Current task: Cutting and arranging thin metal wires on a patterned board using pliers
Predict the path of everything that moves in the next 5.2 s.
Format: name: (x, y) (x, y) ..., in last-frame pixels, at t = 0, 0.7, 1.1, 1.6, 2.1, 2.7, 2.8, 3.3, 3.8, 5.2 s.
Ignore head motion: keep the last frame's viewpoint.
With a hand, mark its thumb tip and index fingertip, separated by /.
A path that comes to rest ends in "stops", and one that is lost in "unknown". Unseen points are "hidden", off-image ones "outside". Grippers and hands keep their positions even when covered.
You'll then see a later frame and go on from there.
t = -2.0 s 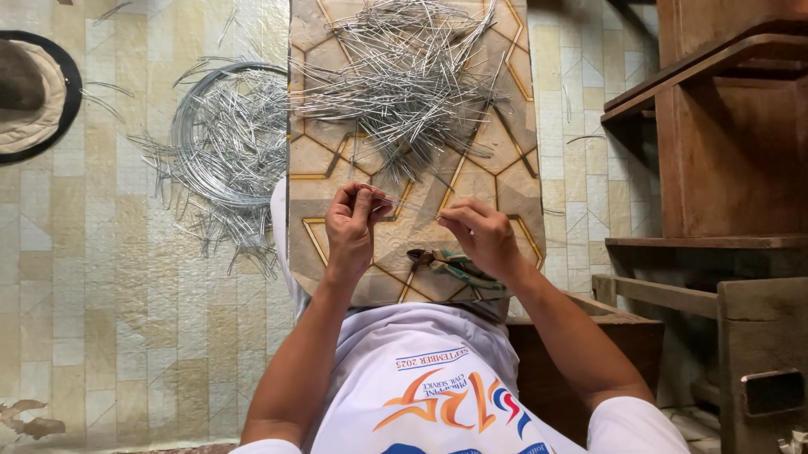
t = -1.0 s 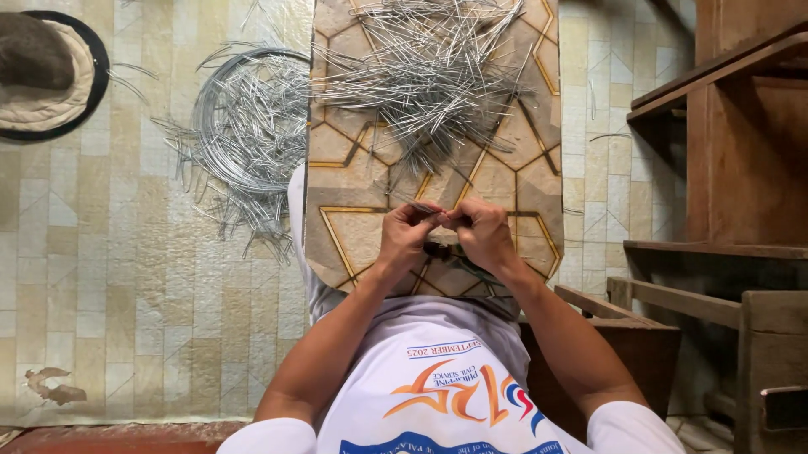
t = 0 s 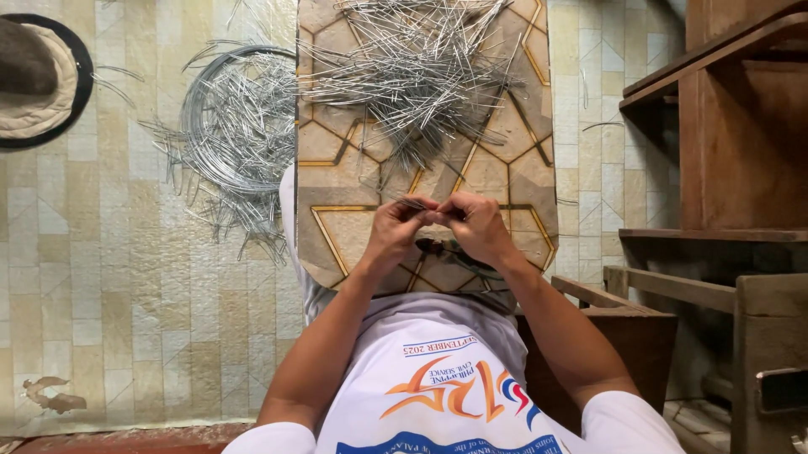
small bunch of short cut wires: (407, 203) (383, 197) (385, 200) (390, 208) hidden hidden hidden (419, 202) stops
long thin metal wire: (553, 202) (556, 226) (558, 227) (557, 229) (555, 238) (554, 252) (555, 249) (556, 221) (567, 185) (559, 221)
left hand: (437, 213)/(435, 203) (421, 202)/(418, 198) (424, 207)/(423, 203) (426, 211)/(429, 208) (432, 223)/(444, 217) (383, 205)/(384, 179) (382, 213)/(396, 197) (438, 214)/(440, 215) (454, 205)/(450, 211) (443, 211)/(445, 217)
right hand: (433, 218)/(435, 211) (444, 207)/(440, 203) (445, 211)/(443, 209) (443, 211)/(442, 211) (436, 210)/(437, 212) (451, 209)/(451, 210) (449, 206)/(449, 206) (445, 210)/(443, 206) (437, 238)/(452, 203) (449, 223)/(450, 223)

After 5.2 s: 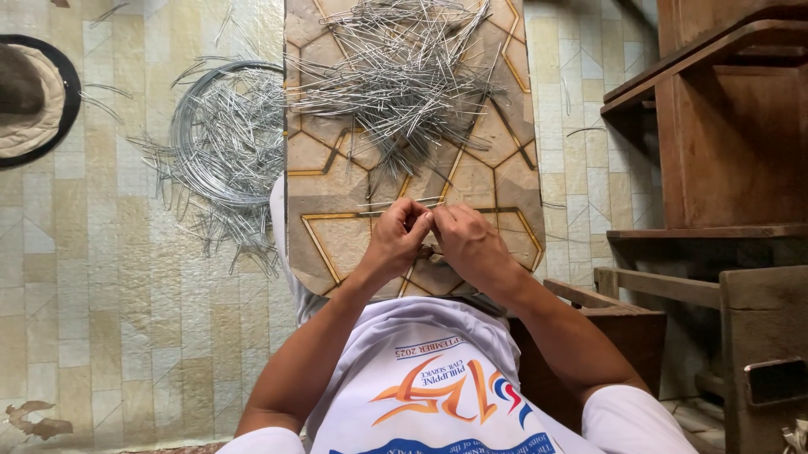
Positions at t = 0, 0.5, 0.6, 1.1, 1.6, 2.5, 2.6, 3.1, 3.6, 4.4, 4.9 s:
long thin metal wire: (543, 222) (544, 217) (544, 217) (544, 223) (543, 226) (541, 212) (541, 212) (539, 217) (536, 222) (523, 211) (521, 205)
left hand: (431, 216)/(433, 221) (429, 213)/(430, 218) (428, 214)/(429, 217) (422, 215)/(424, 220) (416, 213)/(418, 216) (413, 235)/(408, 234) (410, 238)/(406, 237) (403, 246)/(405, 240) (399, 236)/(402, 233) (362, 243)/(369, 238) (355, 238)/(357, 236)
right hand: (438, 228)/(438, 228) (432, 218)/(434, 209) (432, 220)/(432, 211) (435, 221)/(430, 220) (426, 224)/(426, 213) (437, 230)/(434, 228) (436, 233)/(431, 231) (435, 238)/(433, 241) (430, 225)/(421, 228) (420, 240)/(401, 233) (421, 231)/(405, 226)

